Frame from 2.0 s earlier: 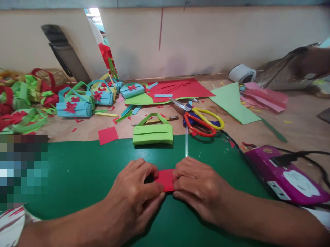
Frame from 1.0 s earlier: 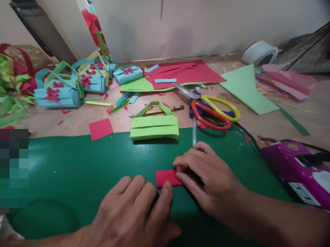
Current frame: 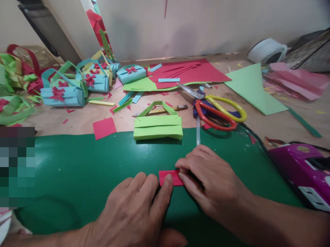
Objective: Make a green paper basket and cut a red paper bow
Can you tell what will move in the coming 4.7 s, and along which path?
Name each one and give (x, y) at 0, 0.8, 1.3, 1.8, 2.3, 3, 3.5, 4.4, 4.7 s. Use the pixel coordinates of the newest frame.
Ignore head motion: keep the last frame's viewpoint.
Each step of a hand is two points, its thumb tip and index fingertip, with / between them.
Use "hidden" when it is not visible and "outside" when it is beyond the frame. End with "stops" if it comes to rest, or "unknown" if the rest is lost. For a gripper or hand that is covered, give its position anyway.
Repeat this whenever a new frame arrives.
left hand: (184, 237)/(171, 183) (180, 236)/(168, 184) (180, 237)/(171, 184) outside/(170, 194) outside/(175, 195) (168, 232)/(167, 196) (150, 209)/(154, 190) (155, 208)/(160, 196) (157, 205)/(159, 197)
right hand: (183, 171)/(177, 173) (185, 173)/(176, 174) (182, 172)/(176, 175) (189, 170)/(185, 174) (203, 204)/(177, 185) (219, 201)/(190, 186) (204, 195)/(182, 186) (215, 206)/(187, 186) (195, 201)/(184, 187)

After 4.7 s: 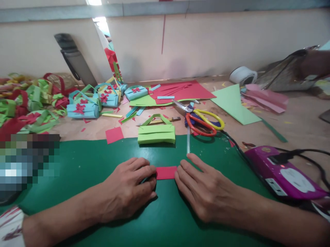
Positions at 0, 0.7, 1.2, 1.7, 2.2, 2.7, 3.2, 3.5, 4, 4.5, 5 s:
small red paper piece: (166, 173) (169, 166) (182, 153) (171, 148) (177, 155) (179, 161) stops
left hand: (155, 191)/(157, 186) (161, 172)/(159, 173) (166, 149)/(177, 145) (175, 143)/(167, 149) (180, 154)/(177, 160) (184, 160)/(186, 171) (187, 164)/(187, 173) (185, 161)/(186, 172) (183, 161)/(185, 172) (179, 161)/(181, 172) (179, 161)/(178, 172)
right hand: (183, 186)/(177, 180) (181, 172)/(177, 176) (180, 150)/(175, 128) (188, 149)/(179, 135) (182, 160)/(178, 167) (182, 158)/(190, 170) (182, 158)/(188, 169) (182, 158)/(187, 169) (180, 157)/(187, 170) (180, 159)/(186, 167) (181, 159)/(182, 154)

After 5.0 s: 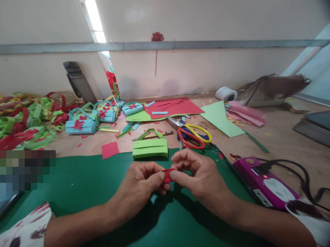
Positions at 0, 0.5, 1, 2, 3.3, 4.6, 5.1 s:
small red paper piece: (168, 176) (166, 173) (176, 164) (168, 171) (173, 167) (170, 186) (170, 187)
left hand: (169, 174)/(168, 185) (173, 178)/(170, 186) (166, 170)/(164, 179) (164, 172)/(159, 183) (162, 168)/(159, 177) (162, 182)/(165, 194) (162, 183)/(165, 194)
right hand: (171, 172)/(172, 166) (171, 173)/(176, 182) (175, 162)/(179, 172) (175, 176)/(177, 186) (175, 168)/(178, 179) (176, 179)/(176, 191) (174, 182)/(179, 194)

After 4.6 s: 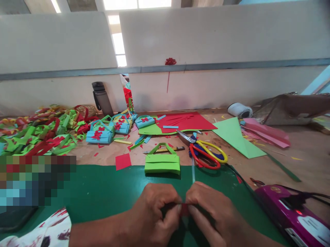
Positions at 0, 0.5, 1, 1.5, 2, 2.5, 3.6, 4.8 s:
small red paper piece: (185, 209) (185, 210) (183, 191) (183, 185) (182, 184) (185, 188) (173, 178) (158, 150)
scissors with orange and yellow handles: (202, 151) (202, 151) (202, 151) (202, 151) (202, 151) (202, 151) (198, 150) (194, 160)
left hand: (176, 203)/(178, 217) (176, 205)/(179, 217) (192, 195)/(185, 207) (187, 187)/(182, 196) (183, 185)/(179, 190) (184, 190)/(182, 191) (176, 177)/(170, 184) (158, 148)/(152, 152)
right hand: (191, 202)/(191, 215) (189, 205)/(194, 220) (188, 189)/(192, 204) (189, 185)/(191, 199) (189, 182)/(191, 198) (189, 192)/(187, 195) (200, 155)/(200, 147) (204, 195)/(186, 159)

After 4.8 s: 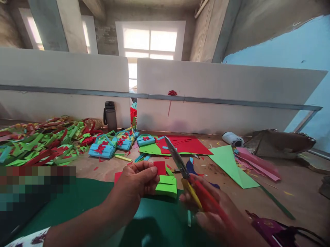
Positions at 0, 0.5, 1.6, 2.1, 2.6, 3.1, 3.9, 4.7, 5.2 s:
small red paper piece: (159, 168) (159, 170) (162, 172) stops
scissors with orange and yellow handles: (189, 180) (193, 200) (188, 207) (188, 207) (187, 207) (186, 207) (185, 206) (187, 208) (190, 209)
left hand: (159, 167)/(153, 170) (158, 168)/(151, 167) (161, 170)/(158, 171) (162, 171)/(159, 172) (162, 171)/(160, 173) (162, 172)/(159, 174) (163, 173)/(161, 175) (163, 173)/(159, 176) (163, 173)/(160, 178)
right hand: (196, 213)/(182, 180) (200, 215)/(177, 197) (182, 226)/(173, 203) (183, 225)/(173, 202) (186, 223)/(174, 207) (188, 223)/(171, 207) (190, 222)/(172, 207) (190, 225)/(173, 210) (185, 226)/(176, 210)

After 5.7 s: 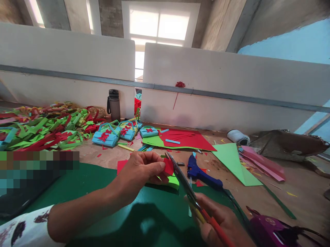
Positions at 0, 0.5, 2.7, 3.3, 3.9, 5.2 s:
small red paper piece: (168, 167) (167, 166) (167, 166) (176, 186) (174, 188) (178, 194)
scissors with orange and yellow handles: (194, 202) (194, 201) (194, 203) (207, 170) (206, 162) (204, 168)
left hand: (168, 164)/(166, 169) (168, 162)/(166, 169) (167, 164)/(165, 169) (175, 183)/(170, 187) (176, 187)/(169, 188) (177, 192)/(175, 200)
right hand: (186, 221)/(183, 210) (187, 217)/(183, 212) (191, 222)/(184, 217) (205, 180)/(203, 161) (207, 169)/(211, 163) (187, 189)/(184, 190)

